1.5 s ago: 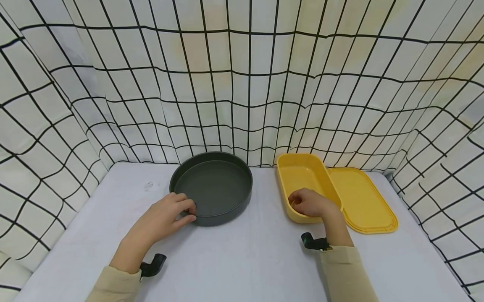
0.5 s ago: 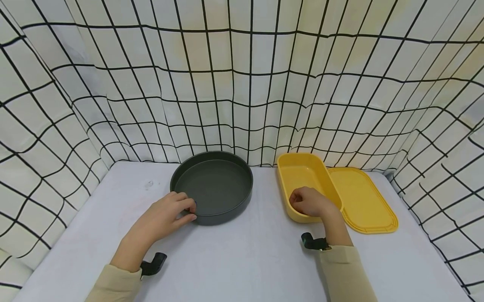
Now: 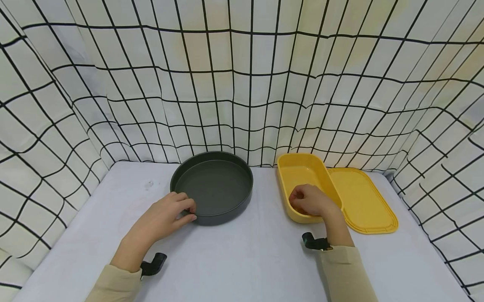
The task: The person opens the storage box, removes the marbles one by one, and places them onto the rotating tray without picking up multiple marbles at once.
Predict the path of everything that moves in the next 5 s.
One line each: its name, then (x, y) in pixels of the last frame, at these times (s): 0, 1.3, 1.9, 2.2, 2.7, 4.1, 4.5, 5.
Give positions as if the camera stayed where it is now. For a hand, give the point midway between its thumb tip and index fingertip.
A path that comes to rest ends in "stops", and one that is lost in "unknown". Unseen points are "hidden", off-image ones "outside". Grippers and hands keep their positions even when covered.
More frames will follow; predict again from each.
yellow-green glass marble: hidden hidden hidden hidden hidden (264, 188) (256, 185) (242, 180)
right hand: (282, 202) (281, 188) (278, 181) (275, 180) (266, 182) (254, 187) (248, 179) (233, 179)

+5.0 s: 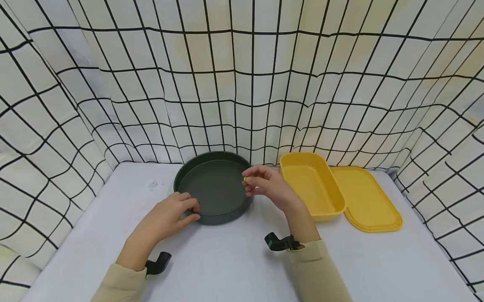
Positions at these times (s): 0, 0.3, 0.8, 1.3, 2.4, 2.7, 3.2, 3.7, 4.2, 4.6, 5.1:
yellow-green glass marble: (245, 179) (242, 185) (226, 197) (221, 197) (207, 201) (202, 203) stops
right hand: (236, 178) (232, 185) (217, 195) (211, 195) (209, 203) (225, 191) (276, 178) (285, 180) (285, 185) (285, 188) (285, 192)

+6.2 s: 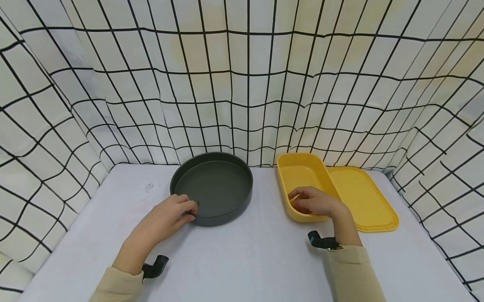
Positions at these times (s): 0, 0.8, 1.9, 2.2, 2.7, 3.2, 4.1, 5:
right hand: (281, 201) (285, 207) (282, 189) (284, 178) (289, 172) (286, 172) (283, 173) (278, 172)

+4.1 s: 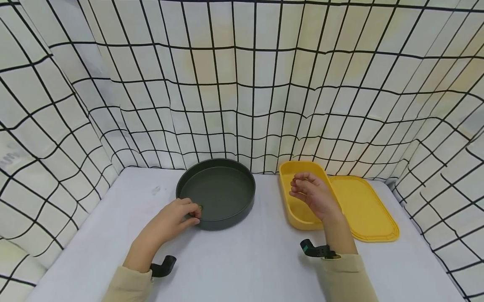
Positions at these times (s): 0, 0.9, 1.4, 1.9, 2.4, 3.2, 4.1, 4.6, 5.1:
dark red glass marble: (293, 183) (288, 183) (285, 183) (283, 183) (267, 182) (240, 180) (225, 194) (218, 199) (212, 204)
right hand: (285, 179) (280, 179) (278, 180) (274, 180) (260, 178) (234, 177) (216, 194) (211, 207) (236, 193)

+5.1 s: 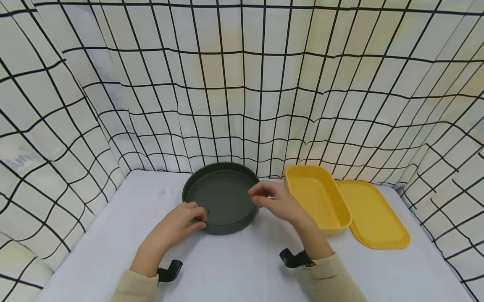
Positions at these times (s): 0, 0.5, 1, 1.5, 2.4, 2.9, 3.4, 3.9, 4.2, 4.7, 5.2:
right hand: (243, 196) (293, 197) (290, 207) (291, 216) (295, 221) (295, 220) (292, 220) (292, 210) (291, 201) (288, 195) (285, 193)

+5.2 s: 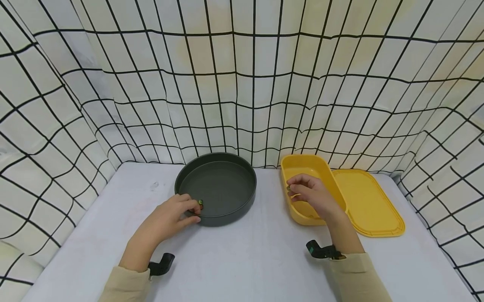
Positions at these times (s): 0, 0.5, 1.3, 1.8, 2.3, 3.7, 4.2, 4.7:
amber glass marble: (289, 187) (288, 186) (281, 189) (271, 188) (250, 168) (233, 186) (228, 192) hidden
right hand: (279, 185) (280, 183) (271, 186) (261, 185) (244, 167) (225, 185) (219, 191) (214, 198)

